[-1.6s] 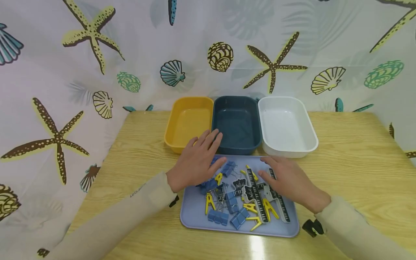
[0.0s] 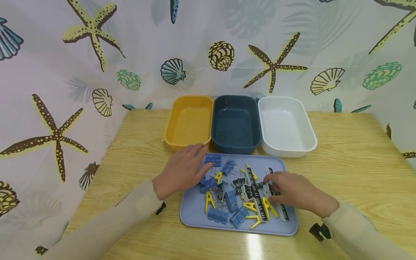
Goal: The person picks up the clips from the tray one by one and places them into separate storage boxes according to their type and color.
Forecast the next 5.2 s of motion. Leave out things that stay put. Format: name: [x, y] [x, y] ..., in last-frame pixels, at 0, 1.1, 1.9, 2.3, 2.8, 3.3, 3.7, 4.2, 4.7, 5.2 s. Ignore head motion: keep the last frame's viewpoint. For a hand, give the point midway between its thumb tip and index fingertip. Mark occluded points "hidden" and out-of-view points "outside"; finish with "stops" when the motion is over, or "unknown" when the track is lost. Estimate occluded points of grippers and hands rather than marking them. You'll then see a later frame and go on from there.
long white piano-key clip: [277, 195] [274, 193] [273, 190] [273, 186] [271, 182] [273, 179] [271, 186] [273, 189] stops
left hand: [211, 155] [200, 163] [195, 167] [187, 172] stops
right hand: [264, 188] [266, 187] [268, 185] [269, 182] [270, 177] [271, 176] [273, 180] [273, 181] [273, 179] [272, 177]

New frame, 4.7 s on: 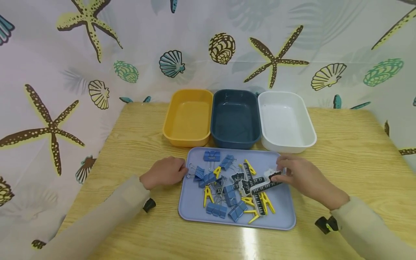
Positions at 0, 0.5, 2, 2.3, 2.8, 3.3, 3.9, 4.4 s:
long white piano-key clip: [272, 183] [273, 184] [276, 172] [278, 171] [279, 169] [280, 166] [280, 163] [281, 159]
right hand: [273, 175] [272, 173] [277, 168] [278, 166] [280, 164] [280, 161] [281, 157] [282, 153]

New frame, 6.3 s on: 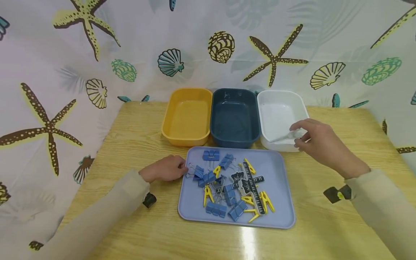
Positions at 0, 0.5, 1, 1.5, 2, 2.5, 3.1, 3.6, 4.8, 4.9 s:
long white piano-key clip: [289, 136] [289, 138] [287, 134] [288, 133] [286, 130] [282, 129] [275, 128] [270, 129] [266, 129] [266, 129]
right hand: [290, 137] [288, 133] [288, 129] [289, 125] [287, 118] [283, 117] [276, 117] [273, 121] [270, 123] [270, 124]

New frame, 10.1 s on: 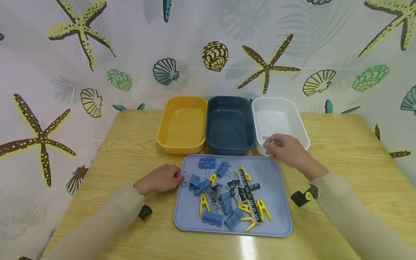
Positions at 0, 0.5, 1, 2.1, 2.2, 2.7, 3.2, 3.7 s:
right hand: [263, 145] [258, 152] [254, 159] [242, 178] [240, 180] [238, 185] [238, 185] [244, 184]

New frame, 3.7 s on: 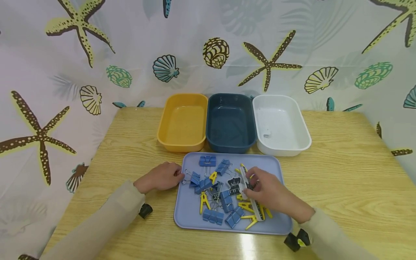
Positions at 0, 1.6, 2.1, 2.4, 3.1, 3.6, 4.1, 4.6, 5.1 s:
long white piano-key clip: [251, 193] [259, 189] [262, 185] [264, 181] [270, 169] [274, 157] [279, 141] [283, 128] [280, 129]
right hand: [244, 182] [261, 177] [264, 173] [267, 169] [274, 159] [279, 149] [284, 134] [288, 123] [284, 125]

